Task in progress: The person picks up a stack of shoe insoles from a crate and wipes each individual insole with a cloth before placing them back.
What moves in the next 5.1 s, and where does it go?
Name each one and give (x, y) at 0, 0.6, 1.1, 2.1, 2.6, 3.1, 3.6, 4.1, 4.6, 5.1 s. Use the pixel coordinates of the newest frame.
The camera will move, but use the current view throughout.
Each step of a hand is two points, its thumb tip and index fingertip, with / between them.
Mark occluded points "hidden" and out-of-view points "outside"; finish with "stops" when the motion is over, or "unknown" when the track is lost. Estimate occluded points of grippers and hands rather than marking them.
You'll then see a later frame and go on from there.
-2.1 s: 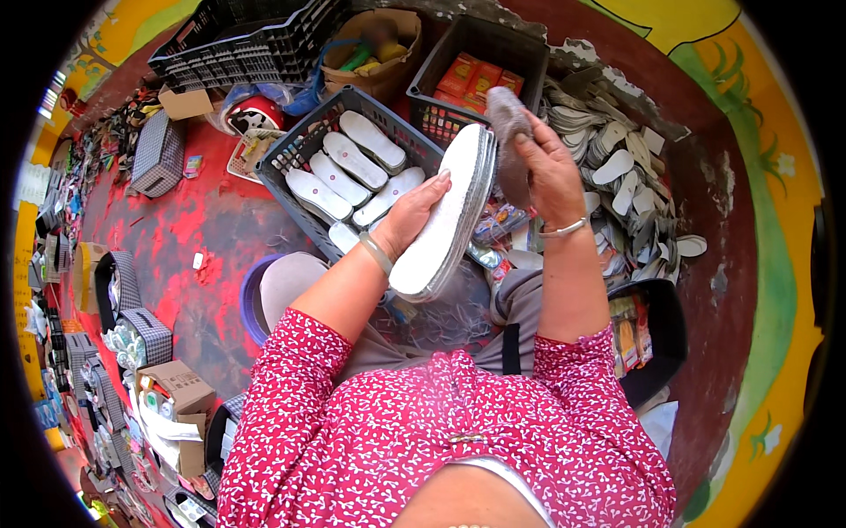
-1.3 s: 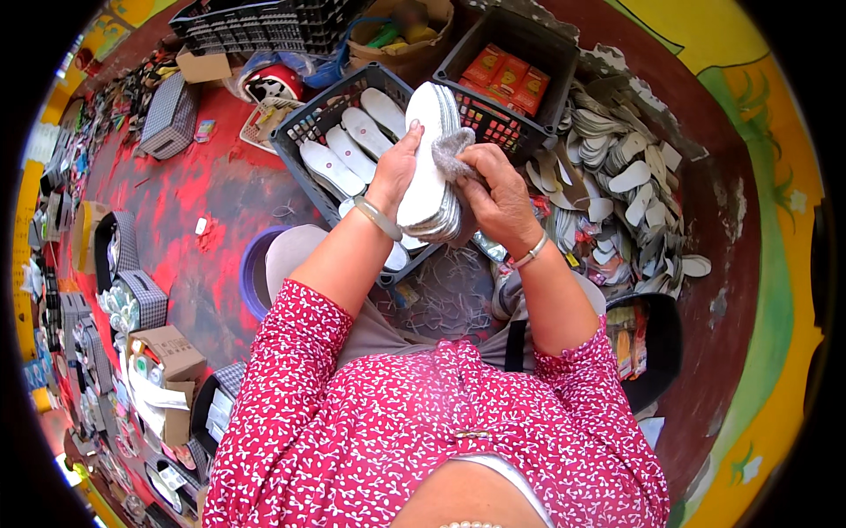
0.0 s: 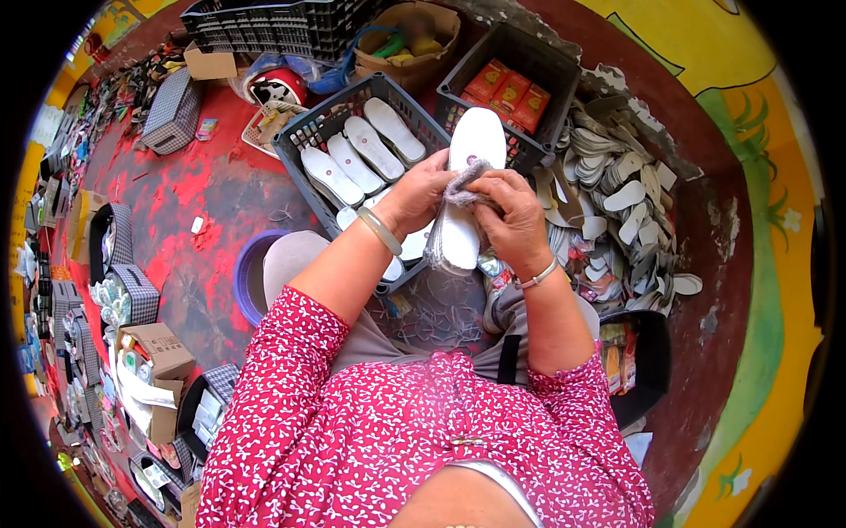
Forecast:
stack of white insoles: (467, 189) (468, 229) (473, 232) (461, 232) (453, 170) (459, 187) (479, 212) (482, 190) (471, 166) (479, 160)
gray wiping cloth: (461, 193) (483, 168) (501, 161) (488, 159) (510, 221) (474, 242) (545, 240) (535, 240) stops
left hand: (469, 168)/(479, 156) (483, 214)/(495, 186) (484, 218)/(493, 184) (480, 211)/(491, 183) (445, 156)/(454, 131) (456, 159)/(448, 139) (478, 214)/(483, 180) (443, 182)/(450, 160) (409, 137)/(421, 125) (405, 119)/(423, 122)
right hand: (480, 205)/(475, 188) (501, 182)/(499, 170) (504, 179)/(501, 172) (506, 173)/(503, 166) (524, 155)/(507, 163) (468, 183)/(467, 172) (523, 208)/(512, 166) (552, 187)/(541, 169) (554, 186)/(541, 159) (561, 172)/(537, 152)

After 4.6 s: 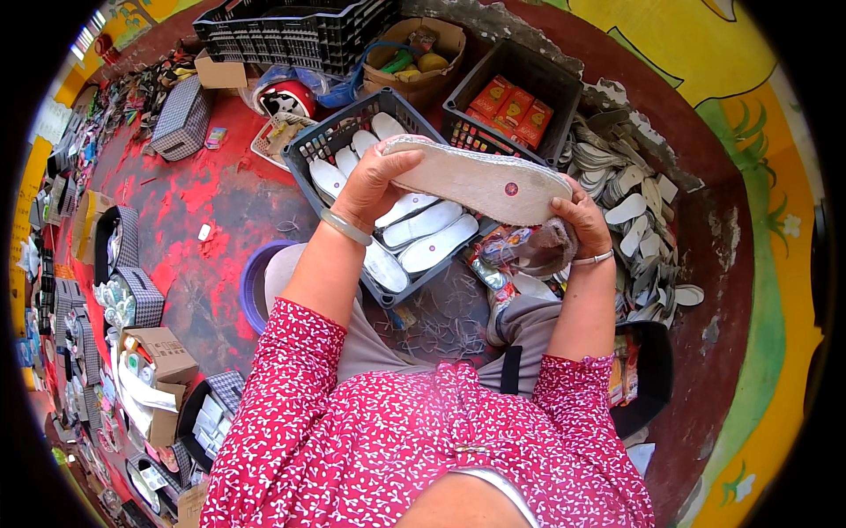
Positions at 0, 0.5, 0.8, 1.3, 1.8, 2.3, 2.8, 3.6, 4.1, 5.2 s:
stack of white insoles: (476, 181) (486, 175) (474, 174) (476, 175) (461, 173) (470, 173) (480, 248) (428, 172) (434, 167) (469, 194)
gray wiping cloth: (542, 247) (537, 246) (536, 237) (537, 240) (525, 242) (539, 233) (549, 267) (491, 257) (470, 217) (491, 249)
left hand: (417, 152)/(429, 141) (413, 135)/(430, 138) (403, 127)/(426, 142) (411, 133)/(426, 141) (402, 127)/(421, 128) (423, 148)/(404, 128) (478, 263)/(483, 226) (437, 167)/(446, 156) (467, 185)/(464, 177) (467, 204)/(465, 178)
right hand: (555, 199)/(543, 174) (562, 186)/(539, 167) (547, 182)/(531, 170) (551, 186)/(533, 167) (544, 183)/(535, 158) (550, 182)/(552, 156) (537, 238)/(526, 202) (468, 205)/(459, 193) (468, 224)/(482, 191) (483, 192)/(483, 174)

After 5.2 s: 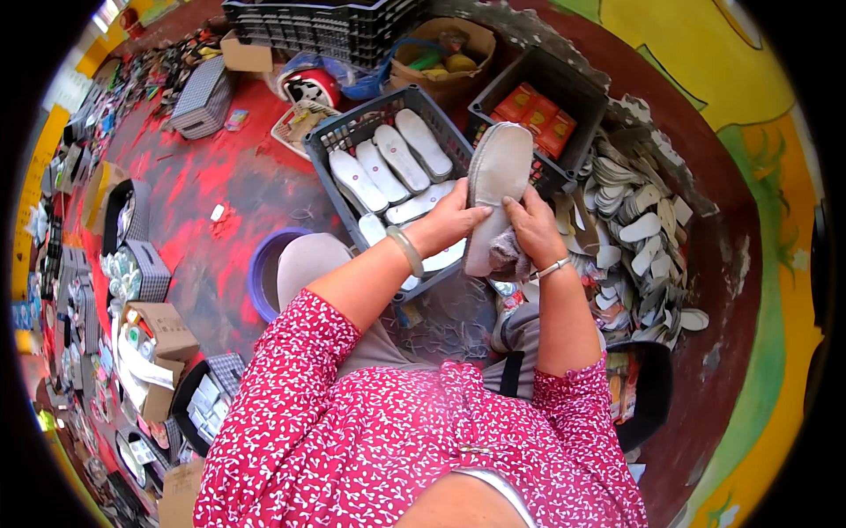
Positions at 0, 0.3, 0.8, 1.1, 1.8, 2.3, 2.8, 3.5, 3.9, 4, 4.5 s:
stack of white insoles: (496, 198) (419, 168) (376, 164) (381, 164) stops
gray wiping cloth: (508, 255) (523, 254) (496, 273) (486, 273) (476, 277) (474, 282) (474, 276) (503, 248) (555, 219) (541, 238) (578, 275)
left hand: (489, 207)/(488, 181) (422, 171)/(420, 162) (375, 167)/(368, 163) (378, 167)/(372, 159) (380, 174)/(369, 165) (382, 170)/(360, 159) (387, 176)/(373, 161) (397, 142)/(387, 139) (571, 215)/(566, 210) (543, 224)/(540, 223) (497, 199)/(495, 209)
right hand: (505, 197)/(506, 179) (518, 193)/(523, 174) (486, 228)/(486, 201) (474, 237)/(474, 209) (465, 240)/(464, 221) (460, 244)/(461, 226) (463, 243)/(462, 223) (510, 195)/(488, 203) (601, 182)/(583, 179) (597, 187)/(580, 185) (604, 267)/(599, 263)

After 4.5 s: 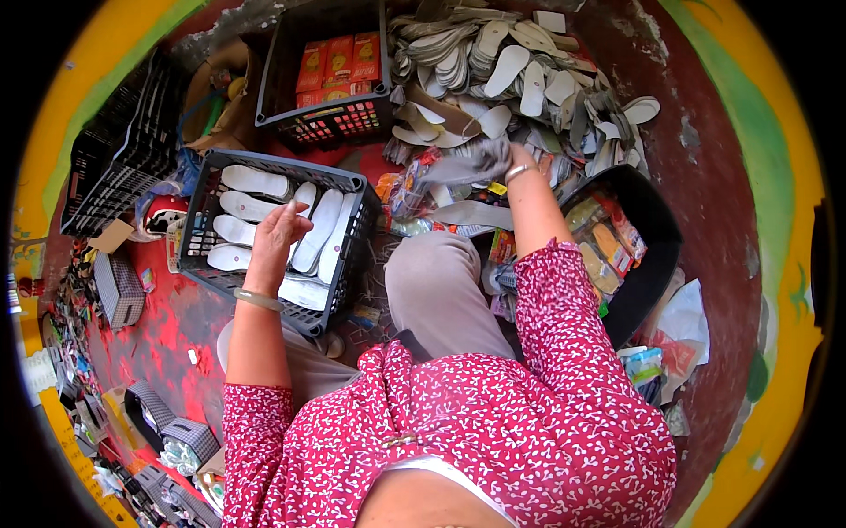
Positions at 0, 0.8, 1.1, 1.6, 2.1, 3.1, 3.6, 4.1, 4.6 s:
stack of white insoles: hidden (471, 170) (471, 166) (480, 173) (403, 76) (289, 210) (249, 209) (236, 210) (240, 202)
gray wiping cloth: (465, 166) (472, 196) (475, 187) (477, 210) (471, 243) (355, 229) (331, 267) (315, 289) (329, 255)
left hand: (285, 211)/(301, 212) (321, 233)/(328, 228) (324, 233)/(330, 229) (327, 222)/(331, 220) (295, 194)/(313, 174) (285, 216)/(292, 187) (237, 201)/(247, 186) (218, 206)/(227, 194) (216, 204)/(229, 181)
right hand: (483, 138)/(477, 139) (483, 169)/(477, 175) (482, 160)/(479, 165) (490, 181)/(482, 179) (455, 178)/(444, 168) (309, 175)/(304, 159) (306, 250)/(297, 243) (330, 298)/(328, 293) (287, 226)/(284, 196)

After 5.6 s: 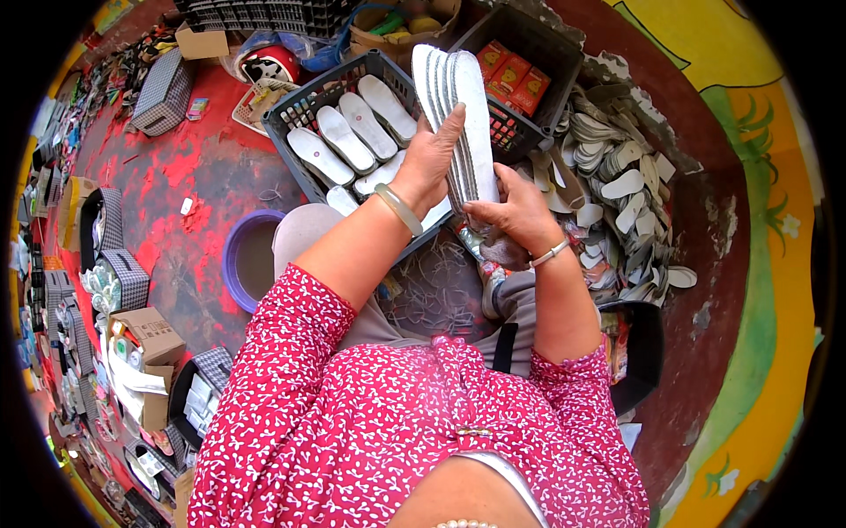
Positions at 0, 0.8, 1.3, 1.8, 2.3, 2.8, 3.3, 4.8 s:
stack of white insoles: (461, 129) (453, 131) (463, 131) (466, 130) (467, 129) (464, 130) (494, 185) (482, 142)
gray wiping cloth: (504, 248) (502, 252) (513, 250) (499, 239) (506, 245) (510, 239) (514, 237) (554, 236)
left hand: (460, 107)/(465, 100) (452, 106)/(447, 97) (456, 106)/(460, 97) (455, 107)/(463, 101) (459, 113)/(471, 108) (469, 125)/(455, 103) (507, 181)/(488, 128) (414, 96)/(423, 81)
right hand: (470, 208)/(478, 174) (469, 209)/(483, 171) (480, 205)/(486, 170) (480, 206)/(495, 168) (477, 200)/(498, 154) (504, 176)/(513, 152) (505, 155)/(513, 150) (557, 179)/(543, 160)

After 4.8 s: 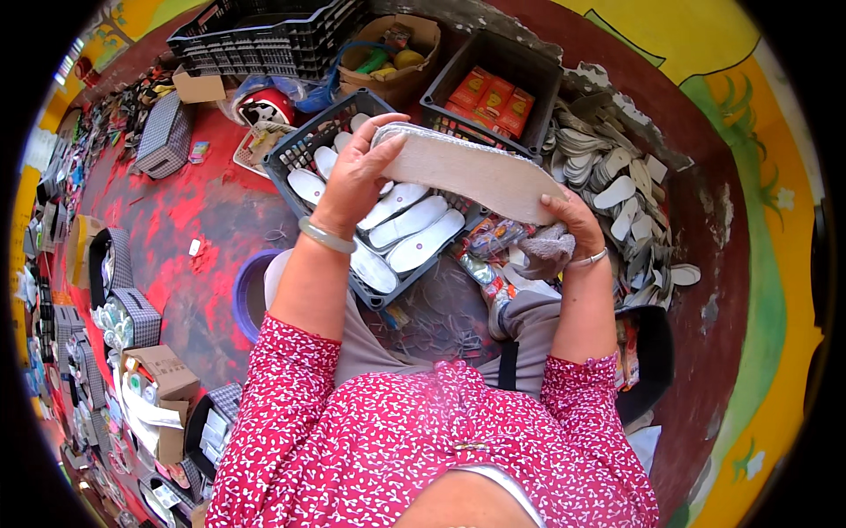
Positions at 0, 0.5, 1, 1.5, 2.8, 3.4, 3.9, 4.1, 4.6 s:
stack of white insoles: (465, 172) (448, 169) (427, 157) (456, 180) (467, 216) (462, 206) (433, 186) (408, 166) (452, 189)
gray wiping cloth: (545, 253) (520, 250) (496, 260) (510, 247) (453, 187) (563, 176) (448, 186) (440, 288) (474, 222)
left hand: (397, 136)/(405, 120) (376, 121)/(382, 118) (419, 139)/(434, 133) (450, 165)/(468, 161) (473, 228)/(484, 195) (463, 186)/(480, 189) (425, 155)/(445, 161) (392, 136)/(412, 141) (443, 157)/(469, 164)
right hand: (541, 198)/(528, 181) (523, 188)/(508, 177) (499, 200)/(495, 178) (504, 195)/(500, 193) (470, 214)/(460, 192) (588, 152)/(583, 141) (474, 206)/(457, 196) (464, 275)/(445, 278) (485, 163)/(488, 131)

